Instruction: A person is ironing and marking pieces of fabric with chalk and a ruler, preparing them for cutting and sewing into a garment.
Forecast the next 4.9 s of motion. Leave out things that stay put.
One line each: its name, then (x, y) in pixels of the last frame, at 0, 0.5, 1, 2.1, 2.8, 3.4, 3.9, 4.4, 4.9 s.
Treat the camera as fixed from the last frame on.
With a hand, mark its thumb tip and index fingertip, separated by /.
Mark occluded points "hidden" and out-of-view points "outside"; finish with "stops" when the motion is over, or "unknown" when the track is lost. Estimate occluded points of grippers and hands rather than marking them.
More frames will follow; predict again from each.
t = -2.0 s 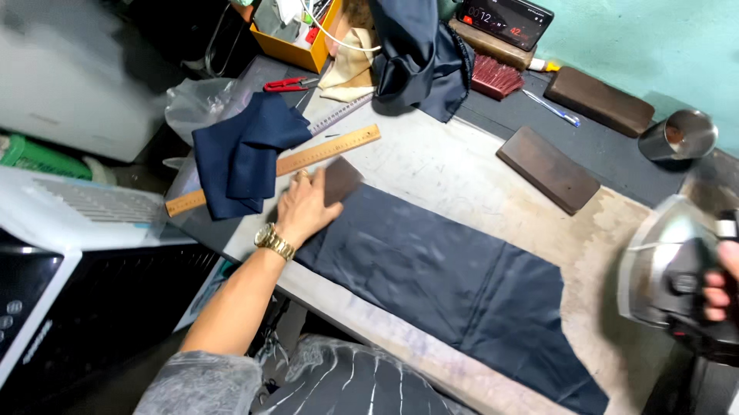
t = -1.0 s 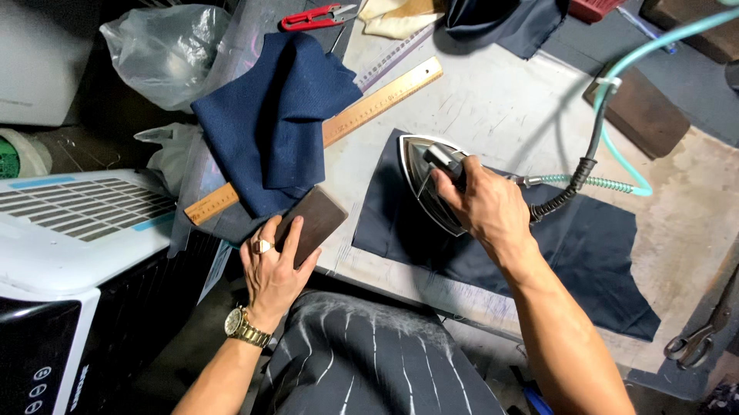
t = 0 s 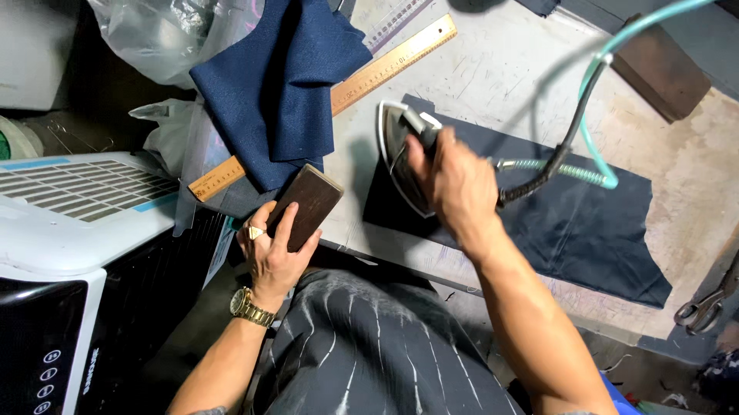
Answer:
steam iron: (418, 159) (514, 176) (464, 241) (422, 160) (567, 194) (501, 262) (597, 282) (563, 217) (616, 222)
dark wooden pressing block: (305, 207) (307, 208) (308, 207) (302, 208) (307, 207) (337, 211) (424, 231) (450, 239) (453, 242)
left hand: (317, 229)/(295, 206) (321, 228)/(300, 207) (322, 228)/(302, 207) (317, 229)/(292, 207) (325, 224)/(300, 209) (354, 228)/(336, 216) (432, 251)/(423, 232) (456, 260)/(448, 241) (465, 258)/(451, 244)
right hand: (404, 151)/(438, 151) (517, 166)/(545, 179) (452, 276)/(474, 261) (416, 153)/(451, 161) (572, 190)/(603, 190) (477, 289)/(509, 271) (585, 304)/(610, 297) (566, 217)/(594, 220) (619, 234)/(646, 221)

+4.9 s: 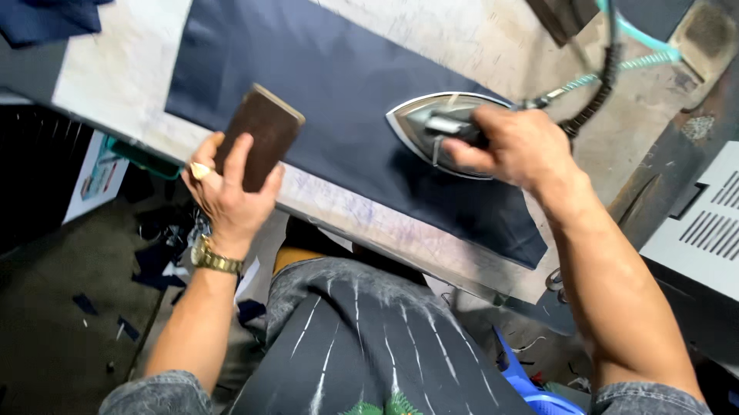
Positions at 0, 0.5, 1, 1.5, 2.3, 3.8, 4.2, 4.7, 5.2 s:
steam iron: (453, 134) (465, 228) (442, 150) (496, 131) (530, 265) (435, 196) (261, 85) (246, 118) (488, 210)
dark wooden pressing block: (259, 137) (255, 136) (251, 138) (250, 138) (250, 135) (225, 138) (94, 133) (137, 87) (289, 128)
left hand: (281, 164)/(250, 138) (286, 166)/(256, 144) (278, 167)/(255, 144) (279, 168)/(254, 146) (283, 166)/(264, 143) (249, 167)/(212, 138) (110, 157)/(43, 124) (146, 118)/(89, 72) (306, 164)/(300, 130)
right hand: (451, 147)/(486, 135) (456, 273)/(480, 254) (451, 153)/(484, 155) (507, 133)/(536, 135) (531, 303)/(574, 299) (431, 208)/(452, 194) (200, 71)/(243, 73) (176, 117)/(225, 113) (511, 211)/(530, 218)

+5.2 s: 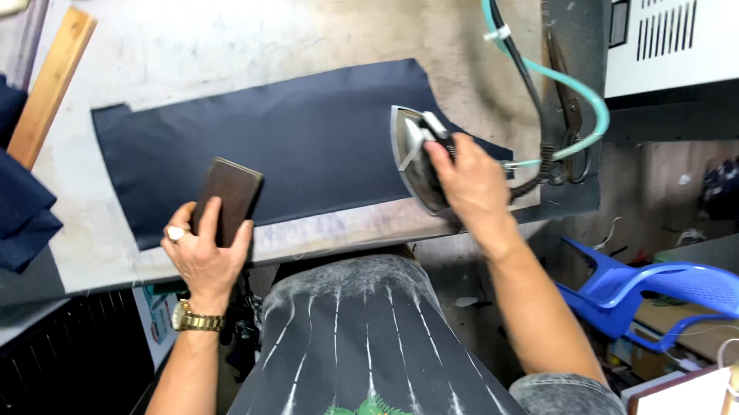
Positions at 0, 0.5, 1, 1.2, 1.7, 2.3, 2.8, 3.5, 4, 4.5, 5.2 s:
steam iron: (427, 157) (510, 117) (511, 39) (511, 39) (511, 39) (511, 39) (503, 45) (263, 153) (96, 136) (108, 163) (189, 120)
dark wooden pressing block: (227, 202) (411, 167) (357, 14) (357, 14) (357, 14) (357, 14) (366, 51) (76, 245) (82, 255) (55, 266) (56, 264)
dark satin lining piece: (289, 150) (289, 150) (336, 149) (309, 154) (274, 154) (281, 149) (59, 177) stops
left hand: (249, 221)/(221, 201) (409, 180)/(422, 150) (237, 71)/(209, 34) (175, 132)/(145, 107) (48, 224)/(55, 192) (216, 137)/(224, 108) (356, 79)/(354, 33) (81, 265)/(24, 260) (73, 272)/(17, 270) (51, 278)/outside (62, 269)/(1, 277)
right hand: (424, 150)/(448, 144) (529, 88)/(546, 96) (435, 69)/(443, 61) (392, 87)/(393, 50) (466, 202)/(473, 203) (479, 113)/(493, 98) (521, 47)/(530, 1) (224, 147)/(258, 138) outside/(61, 120) (26, 175)/(76, 154) (121, 113)/(170, 103)

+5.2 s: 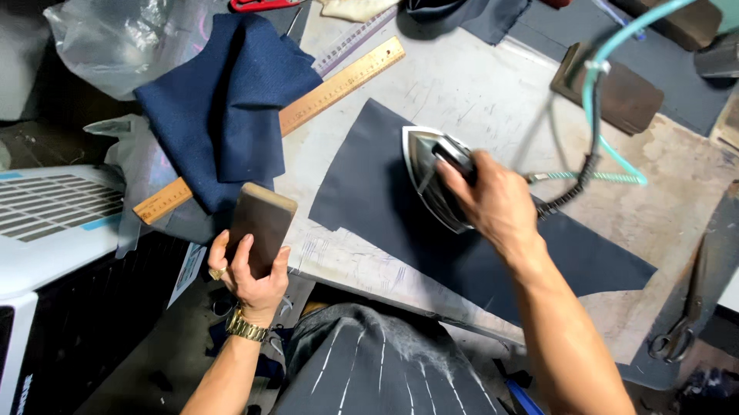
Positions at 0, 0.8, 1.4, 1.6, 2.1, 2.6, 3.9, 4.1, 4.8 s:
steam iron: (443, 176) (387, 147) (432, 250) (433, 250) (472, 204) (469, 248) (523, 310) (534, 318) (653, 270)
dark wooden pressing block: (260, 229) (255, 228) (286, 215) (282, 206) (275, 208) (278, 214) (365, 267) (388, 260) (393, 271)
left hand: (287, 247)/(249, 235) (282, 248)/(242, 239) (314, 240)/(280, 234) (311, 235)/(281, 230) (312, 237)/(282, 236) (317, 239)/(288, 238) (406, 298)/(379, 295) (428, 292)/(405, 294) (444, 296)/(421, 297)
right hand: (441, 168)/(471, 174) (374, 136)/(408, 140) (428, 300)/(441, 270) (431, 285)/(454, 262) (471, 226)/(493, 201) (472, 271)/(499, 255) (535, 363)/(559, 341) (543, 363)/(566, 348) (686, 277)/(706, 284)

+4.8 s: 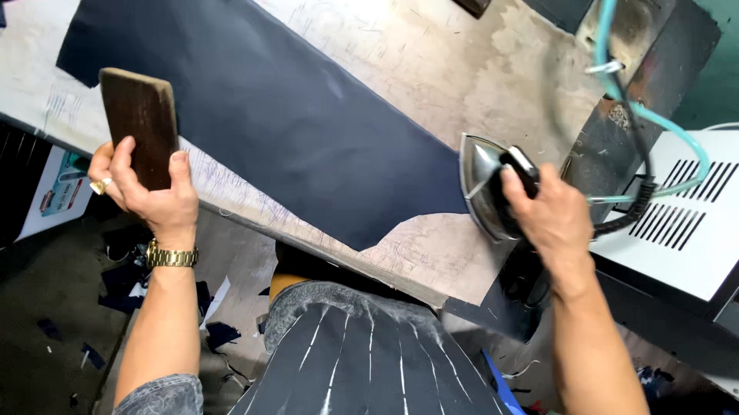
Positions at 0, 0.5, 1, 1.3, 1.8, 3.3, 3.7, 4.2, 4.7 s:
steam iron: (500, 188) (409, 182) (357, 134) (468, 180) (444, 189) (472, 206) (513, 141) (537, 132) (548, 119)
dark wooden pressing block: (141, 127) (143, 127) (162, 127) (343, 175) (281, 61) (231, 24) (464, 189) outside outside
dark satin lining piece: (277, 121) (277, 121) (277, 121) (277, 121) (277, 121) (277, 121) (277, 121) (277, 121) (293, 130)
left hand: (178, 150)/(132, 139) (180, 151)/(134, 139) (197, 156)/(155, 137) (340, 199)/(331, 174) (275, 84)/(266, 51) (231, 41)/outside (456, 189)/(479, 174) (390, 6)/outside outside
right hand: (505, 173)/(533, 188) (400, 213)/(401, 184) (333, 139)/(377, 139) (490, 162)/(512, 181) (441, 186)/(458, 164) (489, 151)/(515, 166) (574, 87)/(601, 113) (591, 166)/(603, 129) (469, 182)/(482, 159)

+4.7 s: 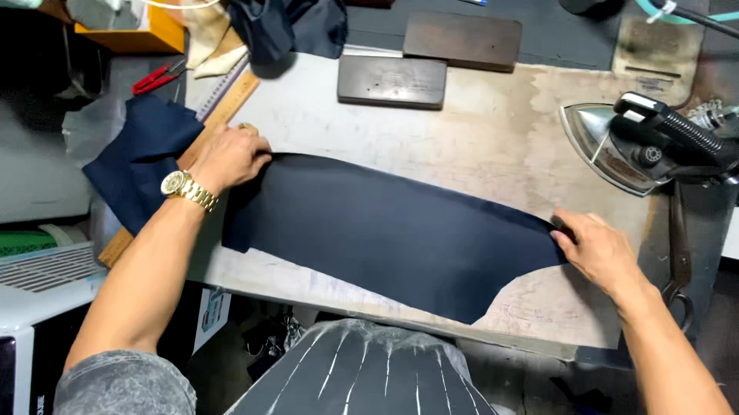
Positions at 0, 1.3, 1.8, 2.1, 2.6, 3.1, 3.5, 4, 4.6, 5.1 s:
dark satin lining piece: (387, 236) (360, 225) stops
navy blue fabric piece: (136, 156) (136, 156) (97, 162) (135, 176) (136, 172) (206, 170) (217, 173) (120, 157) (24, 154) (269, 164)
left hand: (272, 155)/(270, 142) (159, 237)/(158, 229) (113, 162)/(117, 159) (156, 192)/(150, 180) (113, 197)/(118, 202) (129, 175)/(138, 175) (164, 157)/(166, 159) (22, 145)/(37, 178) outside (133, 153)/(145, 159)
right hand: (558, 234)/(563, 209) (576, 293)/(605, 295) (335, 234)/(346, 225) (190, 166)/(210, 165) (151, 187)/(180, 161) (270, 157)/(264, 175) (272, 155)/(263, 173) (169, 118)/(163, 133) outside/(24, 153) (407, 195)/(413, 224)

